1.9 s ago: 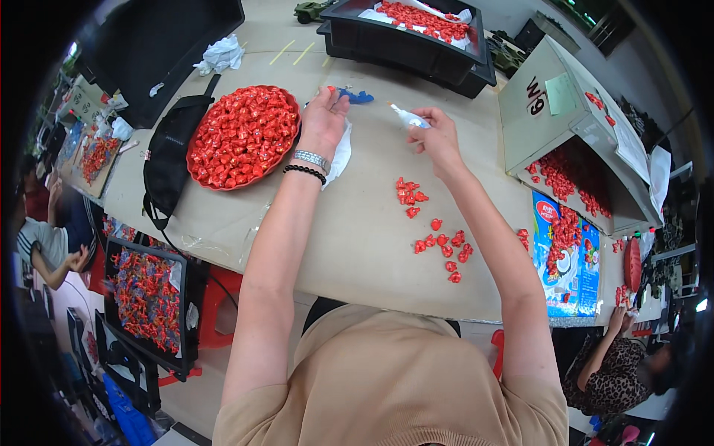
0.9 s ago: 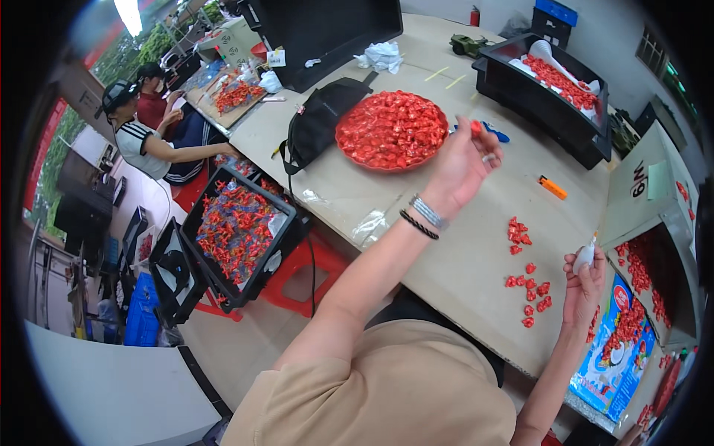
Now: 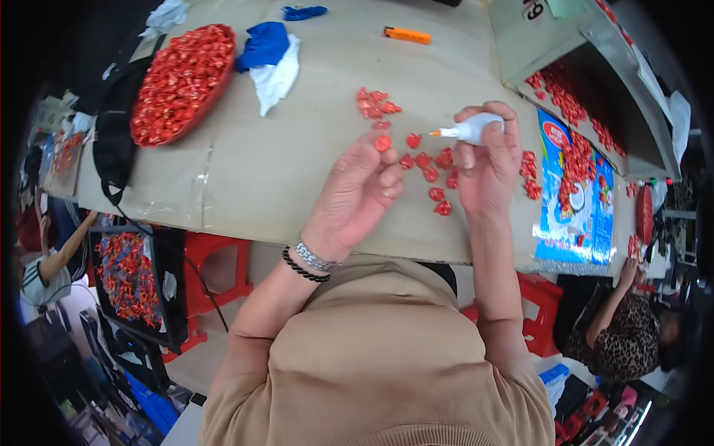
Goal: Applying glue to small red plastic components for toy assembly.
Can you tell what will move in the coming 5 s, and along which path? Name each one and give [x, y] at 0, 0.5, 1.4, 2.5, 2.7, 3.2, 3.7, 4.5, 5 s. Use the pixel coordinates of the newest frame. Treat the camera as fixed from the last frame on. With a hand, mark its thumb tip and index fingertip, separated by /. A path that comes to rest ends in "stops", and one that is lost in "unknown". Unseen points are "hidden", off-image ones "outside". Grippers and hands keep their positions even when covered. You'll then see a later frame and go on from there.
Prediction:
white glue bottle: [477, 128] [465, 154] [453, 156] [458, 161] [459, 161] [465, 164] [457, 166] stops
tapered red plastic piece: [383, 143] [379, 157] [382, 159] [383, 158] [382, 158] [381, 158] stops
left hand: [367, 142]/[386, 140] [366, 155]/[386, 156] [365, 155]/[387, 154] [372, 158]/[385, 151] [374, 160]/[385, 152] [374, 159]/[383, 150] [362, 152]/[385, 165] stops
right hand: [498, 123]/[490, 106] [467, 151]/[482, 136] [446, 153]/[464, 138] [448, 158]/[465, 147] [447, 157]/[466, 147] [455, 161]/[473, 150] [445, 164]/[463, 151] stops

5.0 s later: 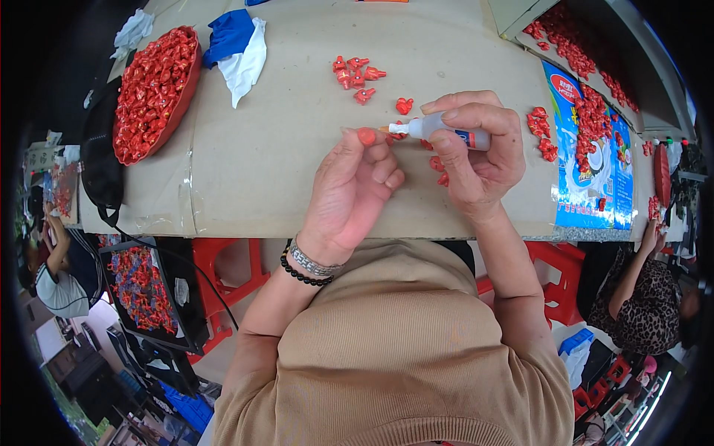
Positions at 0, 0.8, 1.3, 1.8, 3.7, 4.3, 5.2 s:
tapered red plastic piece: [366, 136] [361, 136] [360, 136] [360, 133] [356, 151] hidden [365, 152]
left hand: [346, 127]/[374, 137] [356, 139]/[358, 124] [357, 143]/[355, 125] [354, 137]/[356, 122] [343, 122]/[359, 168] unknown
right hand: [434, 131]/[457, 114] [453, 123]/[473, 106] [444, 127]/[464, 109] [443, 128]/[462, 110] [453, 105]/[459, 89] [452, 105]/[458, 89] [445, 110]/[452, 94]

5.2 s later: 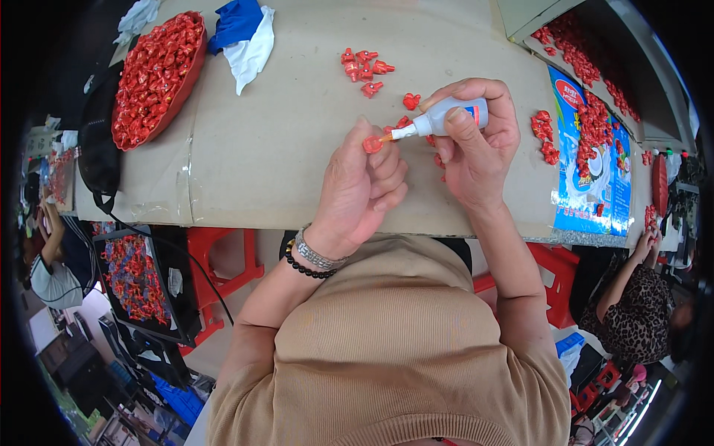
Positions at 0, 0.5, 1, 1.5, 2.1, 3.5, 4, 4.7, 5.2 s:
white glue bottle: [452, 116] [452, 118] [453, 121] [506, 80] [456, 77] [469, 157] [462, 171] [465, 165] [459, 149]
tapered red plastic piece: [371, 145] [373, 145] [372, 144] [368, 134] [360, 148] [382, 167] [392, 173] [397, 176] [399, 157]
rounded red plastic piece: [412, 101] [412, 101] [412, 101] [412, 101] [412, 101] [412, 159] [410, 167] [409, 168] [411, 154]
left hand: [361, 115]/[371, 161] [360, 115]/[370, 161] [361, 116]/[371, 161] [345, 116]/[374, 147] [334, 144]/[360, 146] [384, 176]/[381, 153] [392, 182]/[387, 162] [397, 187]/[393, 166] [392, 161]/[394, 155]
right hand: [455, 107]/[462, 92] [455, 108]/[464, 94] [451, 114]/[465, 99] [504, 83]/[519, 66] [437, 87]/[438, 73] [418, 160]/[422, 146] [417, 170]/[424, 155] [413, 168]/[421, 163] [414, 153]/[416, 146]

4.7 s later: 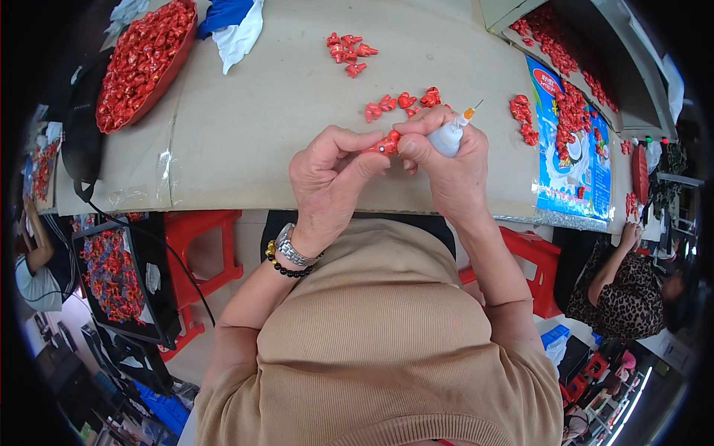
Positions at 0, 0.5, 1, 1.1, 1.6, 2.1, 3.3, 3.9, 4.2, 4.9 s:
white glue bottle: [448, 136] [442, 122] [432, 116] [436, 121] [448, 153] [447, 157] stops
tapered red plastic piece: [382, 147] [384, 130] [372, 119] [370, 123] hidden hidden hidden [401, 157] stops
rounded red plastic piece: [394, 139] [395, 127] [385, 118] [384, 124] hidden hidden hidden hidden hidden hidden
left hand: [382, 158]/[377, 139] [377, 132]/[378, 128] [367, 118]/[373, 117] [372, 121]/[377, 117] [392, 150]/[389, 153] [395, 157]/[393, 156] [396, 161]/[392, 158] stops
right hand: [397, 139]/[405, 135] [398, 126]/[400, 120] [392, 124]/[395, 119] [395, 126]/[399, 121] [410, 152]/[425, 149] [405, 159]/[415, 155] [407, 161]/[417, 157] [405, 161]/[422, 160] stops

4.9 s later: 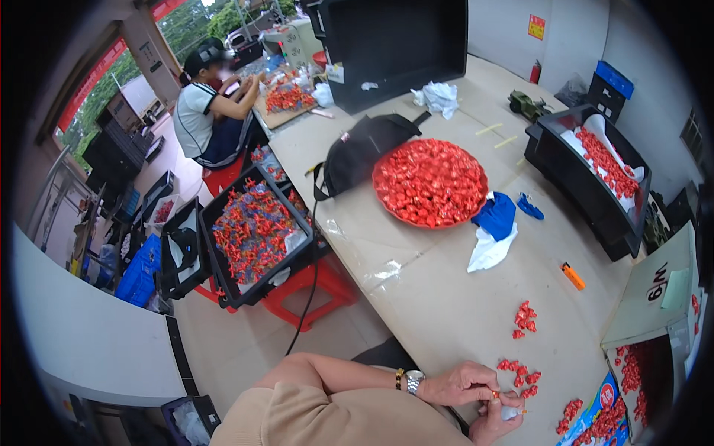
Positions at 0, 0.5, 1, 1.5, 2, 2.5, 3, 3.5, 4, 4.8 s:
white glue bottle: [510, 413] [506, 411] [512, 423] [503, 426] [513, 422] [579, 429] [597, 409] [551, 418] [544, 427] [520, 387]
rounded red plastic piece: hidden [494, 394] [506, 402] [497, 400] [504, 401] hidden hidden hidden hidden hidden
handful of tapered red pieces: [524, 319] [524, 319] [524, 319] [524, 319] [524, 319] [524, 319] [524, 319] [524, 319] [516, 319] [507, 332]
small pile of assembled red pieces: [569, 415] [569, 415] [569, 415] [569, 415] [569, 415] [572, 410] [599, 394] [591, 415] stops
cluster of rounded red pieces: [521, 376] [521, 376] [521, 376] [521, 376] [521, 376] [521, 376] [521, 376] [521, 376] [521, 376] [543, 361]
left hand: [492, 396]/[491, 391] [492, 389]/[492, 386] [497, 396]/[502, 391] [487, 396]/[494, 392] [495, 401]/[503, 391] [483, 414]/[486, 410] [483, 415]/[484, 412] [520, 336]/[541, 317] [523, 323]/[520, 313] [512, 279]/[498, 285]
right hand: [493, 396]/[500, 402] [492, 394]/[497, 398] [502, 402]/[511, 400] [496, 406]/[500, 407] [507, 406]/[507, 408] [577, 416]/[581, 413] [591, 396]/[601, 388] [547, 401]/[552, 396] [534, 409]/[540, 405] [502, 380]/[505, 371]

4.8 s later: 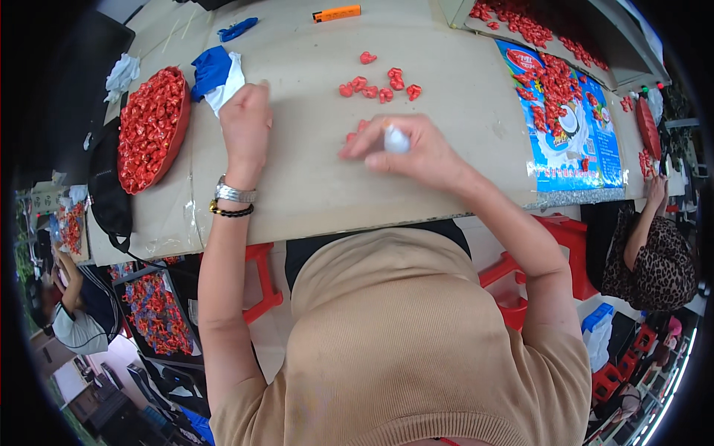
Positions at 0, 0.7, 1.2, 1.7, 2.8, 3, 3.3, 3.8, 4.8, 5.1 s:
white glue bottle: [396, 140] [457, 74] [465, 76] [460, 78] [449, 84] [448, 84] [446, 85] [448, 86] [422, 88] [428, 134]
handful of tapered red pieces: [319, 122] [315, 143] [322, 154] [320, 160] [330, 162] [333, 160] [336, 159] [335, 158] [320, 182] [328, 197]
left hand: [264, 88]/[260, 107] [304, 102]/[323, 96] [317, 110]/[331, 99] [310, 113]/[331, 110] [320, 113]/[340, 116] [320, 112]/[340, 117] [328, 112]/[343, 118] [331, 112]/[341, 113] [304, 135]/[323, 137] [313, 146]/[330, 156]
right hand: [369, 157]/[358, 148] [425, 70]/[425, 65] [433, 73]/[435, 65] [428, 81]/[429, 62] [419, 93]/[418, 62] [417, 94]/[416, 62] [418, 97]/[415, 64] [421, 98]/[414, 66] [414, 103]/[413, 71] [423, 147]/[435, 115]

